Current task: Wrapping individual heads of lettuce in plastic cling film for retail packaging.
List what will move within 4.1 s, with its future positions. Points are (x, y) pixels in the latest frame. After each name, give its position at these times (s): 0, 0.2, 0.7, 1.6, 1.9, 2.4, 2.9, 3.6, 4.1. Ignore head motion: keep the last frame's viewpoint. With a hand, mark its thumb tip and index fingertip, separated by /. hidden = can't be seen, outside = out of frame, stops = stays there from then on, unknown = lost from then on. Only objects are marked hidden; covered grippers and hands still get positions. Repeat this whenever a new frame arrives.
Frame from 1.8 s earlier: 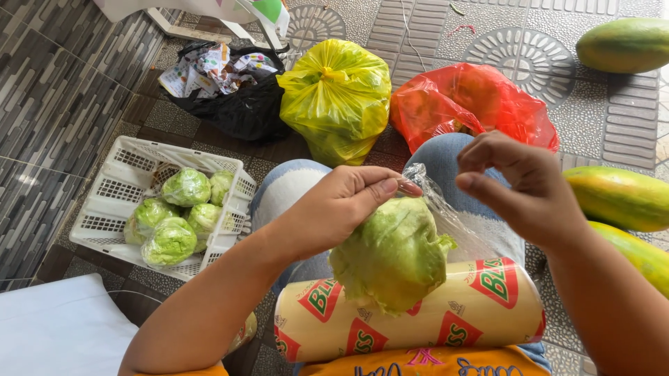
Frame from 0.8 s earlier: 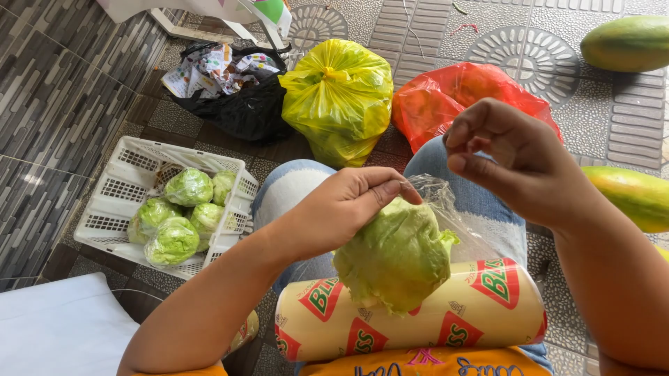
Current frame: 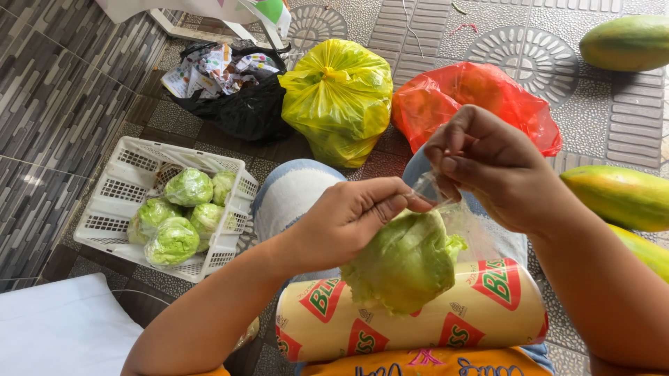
left hand: (406, 202)/(428, 213) (398, 185)/(422, 206) (394, 178)/(420, 199) (396, 180)/(420, 201) (398, 184)/(420, 204) (404, 191)/(427, 217) (397, 183)/(419, 208) (397, 184)/(419, 208) (395, 188)/(418, 214)
right hand: (443, 163)/(459, 155) (425, 166)/(433, 170) (432, 204)/(442, 207) (491, 176)/(491, 183) (514, 135)/(513, 149) (514, 177)/(523, 156) (525, 164)/(492, 165) (502, 167)/(498, 177) (512, 168)/(515, 177)

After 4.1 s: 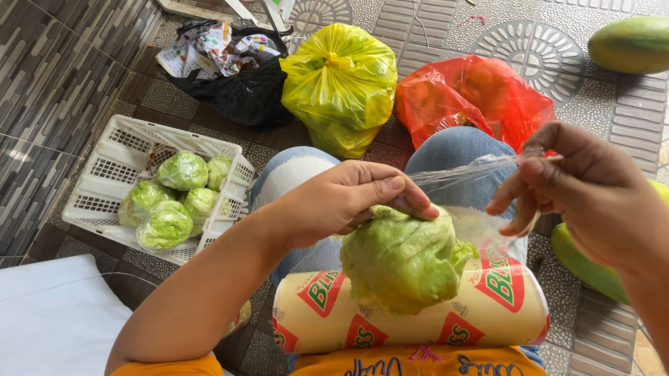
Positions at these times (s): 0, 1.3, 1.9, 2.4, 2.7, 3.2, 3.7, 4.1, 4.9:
head of green lettuce: (402, 258) (400, 239) (387, 249) (389, 248) stops
left hand: (407, 182)/(428, 209) (408, 254)/(371, 227) (329, 221)/(334, 206) (321, 169)/(326, 174) (314, 180)/(329, 192) (324, 219)/(330, 229) (297, 210)/(294, 211) (288, 204)/(289, 203) (338, 182)/(348, 180)
right hand: (527, 166)/(529, 176) (426, 317)/(415, 297) (410, 276)/(371, 199) (412, 287)/(376, 200) (414, 281)/(380, 199) (414, 278)/(381, 196) (412, 276)/(381, 198) stops

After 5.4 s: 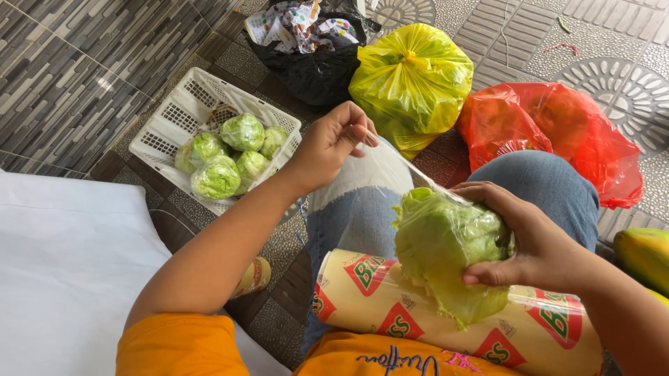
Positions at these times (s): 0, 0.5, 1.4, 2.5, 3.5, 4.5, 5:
head of green lettuce: (452, 251) (452, 251) (455, 247) (464, 241) (463, 254) (452, 248) (464, 248)
left hand: (368, 125)/(363, 135) (370, 123)/(381, 137) (517, 337)/(480, 331) (498, 304)/(493, 291) (474, 195)/(468, 205) (429, 227)/(416, 175) (447, 298)/(441, 203)
right hand: (466, 280)/(450, 201) (465, 281)/(449, 201) (461, 286)/(441, 206) (476, 276)/(453, 185) (459, 274)/(446, 197) (452, 270)/(456, 186) (477, 308)/(476, 194)

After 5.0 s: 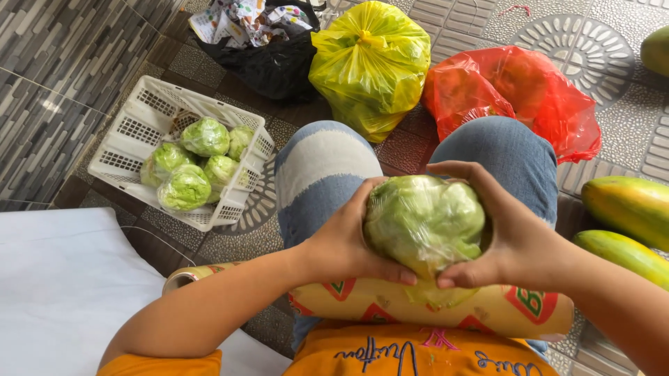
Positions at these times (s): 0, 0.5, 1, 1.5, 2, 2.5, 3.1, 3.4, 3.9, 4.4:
head of green lettuce: (424, 228) (466, 163) (429, 109) (427, 145) (414, 203) (418, 224) (424, 192) (402, 145) (417, 109) (416, 119)
left hand: (411, 280)/(399, 185) (355, 257)/(385, 52) (423, 249)/(437, 241) (424, 222)/(445, 205) (396, 252)/(417, 245) (345, 125)/(422, 166) (257, 136)/(421, 144) (315, 146)/(412, 115) (359, 111)/(425, 92) (371, 119)/(418, 82)
right hand: (442, 286)/(431, 172) (490, 258)/(503, 61) (442, 121)/(450, 44) (429, 212)/(463, 95) (432, 224)/(431, 218) (428, 279)/(424, 288) (454, 266)/(460, 285) (406, 215)/(411, 214) (500, 163)/(552, 147) (535, 304)/(555, 307)

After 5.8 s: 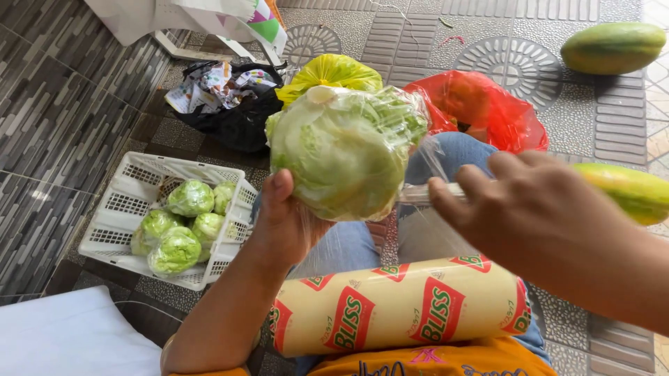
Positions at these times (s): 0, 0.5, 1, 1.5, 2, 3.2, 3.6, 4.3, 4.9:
head of green lettuce: (343, 153) (326, 145) (302, 148) (276, 157) (308, 153) (186, 61) (307, 93) (353, 152) (437, 145)
small knife: (429, 193) (502, 166) (594, 103) (554, 75) hidden hidden hidden hidden hidden
left hand: (288, 173)/(333, 140) (270, 167)/(316, 133) (244, 172)/(298, 128) (206, 191)/(268, 135) (226, 180)/(284, 144) (26, 115)/(134, 17) (231, 120)/(306, 84) (288, 176)/(337, 145) (380, 132)/(423, 134)
right hand: (484, 202)/(448, 191) (565, 152)/(591, 174) (621, 93)/(562, 114) (606, 65)/(571, 63) (409, 165)/(403, 165) (447, 99)/(425, 73) (523, 273)/(537, 268) (454, 147)/(449, 101) (517, 156)/(525, 155)

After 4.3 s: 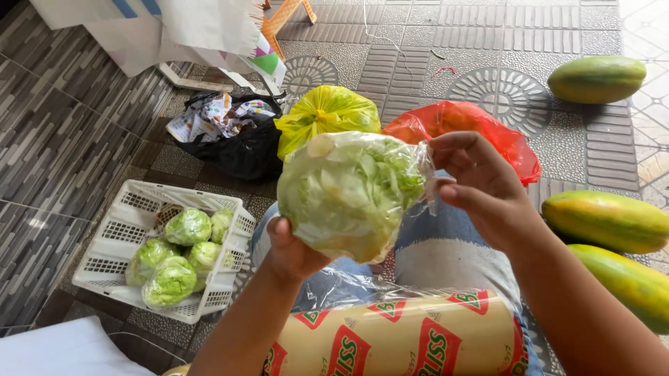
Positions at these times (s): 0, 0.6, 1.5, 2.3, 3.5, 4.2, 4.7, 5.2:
head of green lettuce: (348, 194) (430, 186) (482, 189) (463, 184) (462, 167) (471, 185) (485, 211) (470, 190)
left hand: (284, 219)/(332, 186) (375, 175)/(416, 174) (489, 219)/(491, 160) (472, 186)/(482, 157) (462, 167)/(474, 166) (480, 201)/(489, 172) (484, 225)/(509, 175) (467, 202)/(489, 155)
right hand: (446, 193)/(439, 148) (508, 200)/(516, 199) (579, 209)/(573, 210) (530, 180)/(527, 178) (481, 204)/(478, 206) (504, 178)/(490, 183) (532, 143)/(520, 156) (499, 198)/(507, 196)

